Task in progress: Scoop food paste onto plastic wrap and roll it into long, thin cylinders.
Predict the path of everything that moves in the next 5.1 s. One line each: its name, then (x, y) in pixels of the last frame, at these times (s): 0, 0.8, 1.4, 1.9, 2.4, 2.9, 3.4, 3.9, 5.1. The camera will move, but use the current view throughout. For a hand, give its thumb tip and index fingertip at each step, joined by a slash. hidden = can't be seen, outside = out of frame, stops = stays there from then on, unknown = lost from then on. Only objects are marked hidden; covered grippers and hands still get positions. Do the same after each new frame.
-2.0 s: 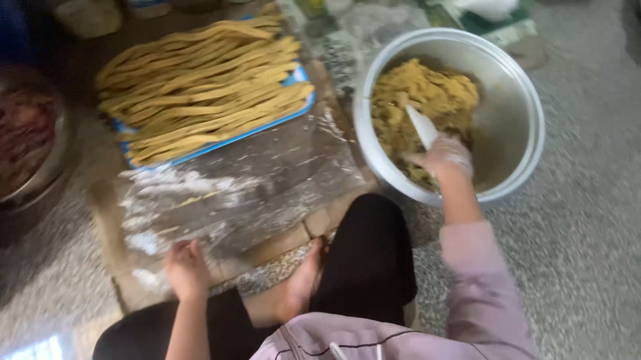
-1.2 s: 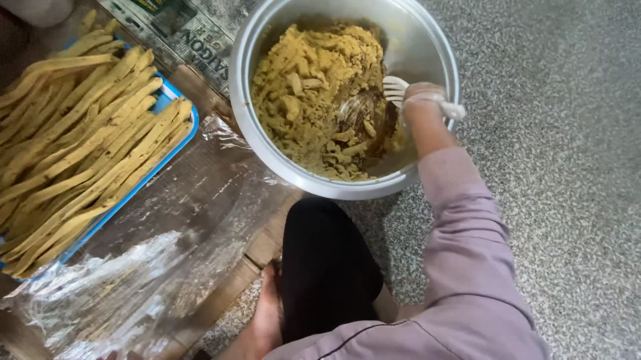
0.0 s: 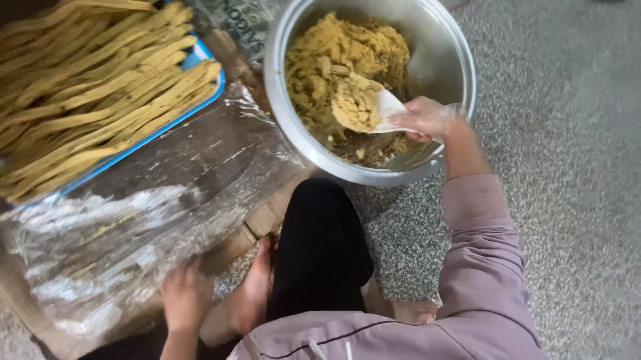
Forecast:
white slotted plastic spatula: (397, 116) (374, 141) (398, 105) (213, 220) (215, 257) (235, 251) (234, 252) (192, 265) (340, 158)
clear plastic wrap sheet: (150, 210) (150, 210) (150, 210) (150, 210) (145, 237) (154, 240) (144, 240) (147, 237) (173, 245)
portion of yellow paste: (356, 103) (353, 134) (365, 78) (199, 196) (213, 246) (234, 244) (224, 245) (220, 253) (220, 253)
left hand: (211, 278)/(195, 262) (209, 272)/(201, 267) (212, 267)/(208, 264) (203, 266)/(172, 259) (206, 297)/(205, 296) (207, 298)/(206, 297) (202, 299)/(203, 300) (208, 295)/(209, 296) (212, 297)/(199, 292)
right hand: (390, 121)/(395, 127) (374, 148)/(389, 146) (398, 113)/(400, 111) (218, 216)/(235, 218) (233, 243)/(219, 234) (260, 245)/(260, 237) (261, 248)/(263, 240) (208, 263)/(222, 252) (262, 232)/(253, 224)

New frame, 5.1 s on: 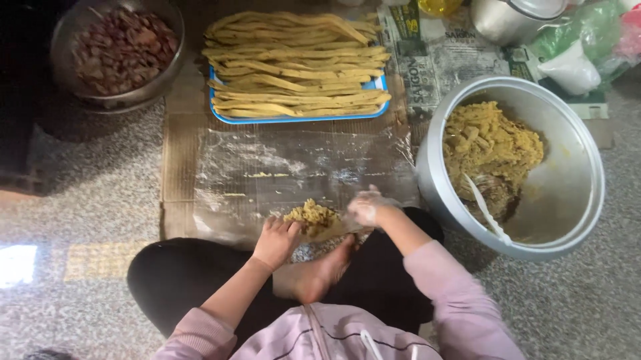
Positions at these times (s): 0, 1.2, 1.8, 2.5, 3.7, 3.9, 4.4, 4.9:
clear plastic wrap sheet: (303, 182) (306, 166) (302, 162) (304, 167) (277, 170) (275, 175) (291, 182) (292, 174)
portion of yellow paste: (311, 216) hidden (305, 185) (309, 191) (279, 199) (308, 190) (306, 204) (306, 194)
left hand: (300, 239)/(296, 228) (311, 201)/(307, 182) (293, 198)/(289, 182) (268, 158)/(264, 158) (260, 202)/(256, 200) (281, 202)/(271, 199) (327, 204)/(321, 195) (272, 205)/(267, 205)
right hand: (357, 219)/(351, 211) (316, 183)/(313, 177) (319, 181)/(319, 177) (350, 165)/(352, 166) (302, 193)/(307, 192) (346, 179)/(348, 182) (351, 188)/(355, 188) (352, 180)/(356, 183)

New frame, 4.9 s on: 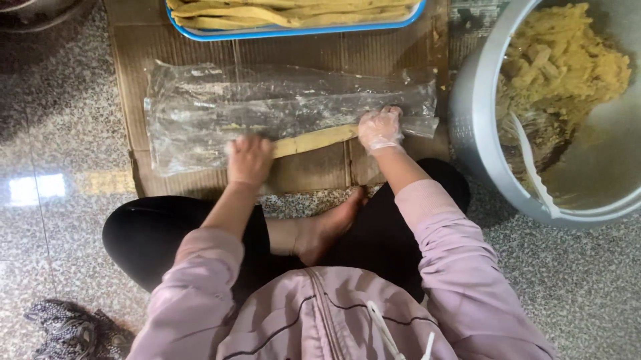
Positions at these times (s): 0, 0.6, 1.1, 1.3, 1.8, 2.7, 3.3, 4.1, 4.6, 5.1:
clear plastic wrap sheet: (290, 112) (285, 144) (275, 93) (284, 87) (285, 110) (282, 105) (292, 109) (294, 103) (286, 112) (280, 86)
portion of yellow paste: (309, 142) (281, 180) (281, 180) (285, 125) (282, 141) (316, 135) (316, 140) (315, 133) (277, 129) (277, 129)
left hand: (266, 150)/(261, 150) (240, 162)/(218, 133) (260, 142)/(257, 128) (277, 144)/(272, 111) (266, 148)/(265, 138) (273, 144)/(263, 137) (350, 135)/(346, 130) (214, 156)/(201, 145) (221, 114)/(211, 81) (228, 105)/(208, 77)
right hand: (369, 120)/(373, 123) (311, 143)/(311, 122) (309, 101)/(322, 103) (312, 66)/(321, 58) (280, 155)/(283, 139) (405, 130)/(407, 119) (423, 126)/(425, 131) (421, 114)/(424, 118) (350, 86)/(356, 68) (367, 61)/(373, 61)

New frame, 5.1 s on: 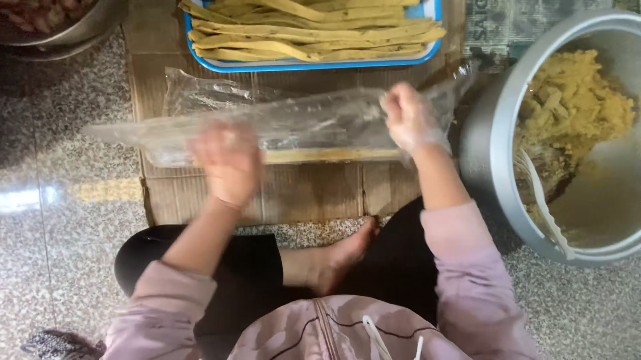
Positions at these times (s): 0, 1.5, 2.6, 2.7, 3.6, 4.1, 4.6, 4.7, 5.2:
clear plastic wrap sheet: (301, 122) (296, 120) (314, 115) (314, 115) (319, 180) (328, 175) (319, 150) (320, 145) (308, 144)
portion of yellow paste: (306, 155) (308, 153) (316, 153) (316, 153) (313, 178) (328, 172) (321, 155) (316, 157) (311, 156)
left hand: (251, 140)/(236, 116) (336, 151)/(329, 145) (166, 163)/(131, 154) (176, 132)/(164, 128) (221, 248)/(213, 240) (285, 136)/(276, 131) (279, 122)/(266, 88) (293, 184)/(280, 145) (285, 209)/(280, 191)
right hand: (383, 101)/(389, 101) (424, 135)/(430, 135) (431, 140)/(444, 129) (397, 88)/(400, 93) (394, 223)/(393, 219) (392, 228)/(396, 225) (383, 217)/(386, 213) (385, 214)/(389, 212) (391, 191)/(401, 185)

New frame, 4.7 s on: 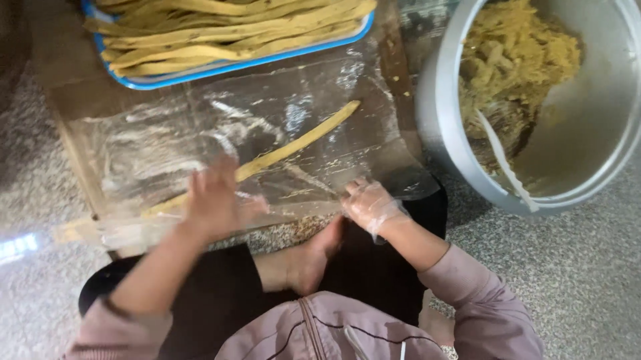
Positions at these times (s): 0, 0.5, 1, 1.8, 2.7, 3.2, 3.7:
clear plastic wrap sheet: (265, 148) (247, 149) (247, 149) (252, 170) (250, 176) (236, 198) (231, 109)
portion of yellow paste: (265, 161) (255, 161) (255, 161) (248, 178) (239, 154) (253, 198) (256, 154)
left hand: (241, 193)/(216, 156) (235, 220)/(231, 202) (244, 245)/(216, 210) (155, 139)/(133, 118) (73, 153)/(65, 161) (42, 186)/(27, 183) (189, 136)/(150, 109)
right hand: (344, 205)/(347, 202) (339, 181)/(349, 173) (320, 195)/(337, 172) (317, 97)/(308, 60) (399, 82)/(400, 80) (417, 105)/(416, 105) (358, 65)/(374, 28)

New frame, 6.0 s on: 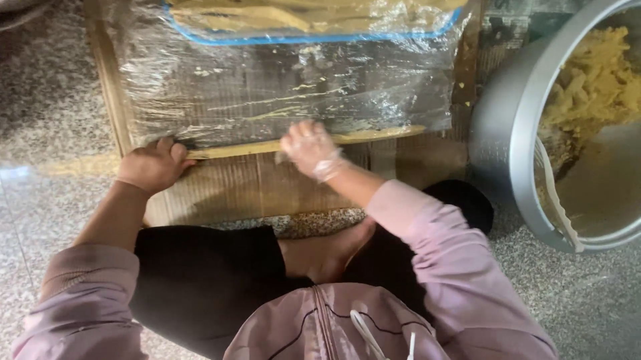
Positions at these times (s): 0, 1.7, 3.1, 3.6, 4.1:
clear plastic wrap sheet: (290, 80) (292, 80) (294, 71) (300, 83) (266, 68)
portion of yellow paste: (285, 146) (292, 141) (297, 136) (297, 136) (284, 133)
left hand: (194, 157)/(172, 152) (155, 159)/(152, 155) (446, 170)/(434, 169) (447, 192)/(432, 192) (381, 126)/(379, 120)
right hand: (294, 147)/(290, 139) (343, 130)/(345, 137) (429, 106)/(434, 104) (444, 113)/(446, 103) (409, 136)/(410, 126)

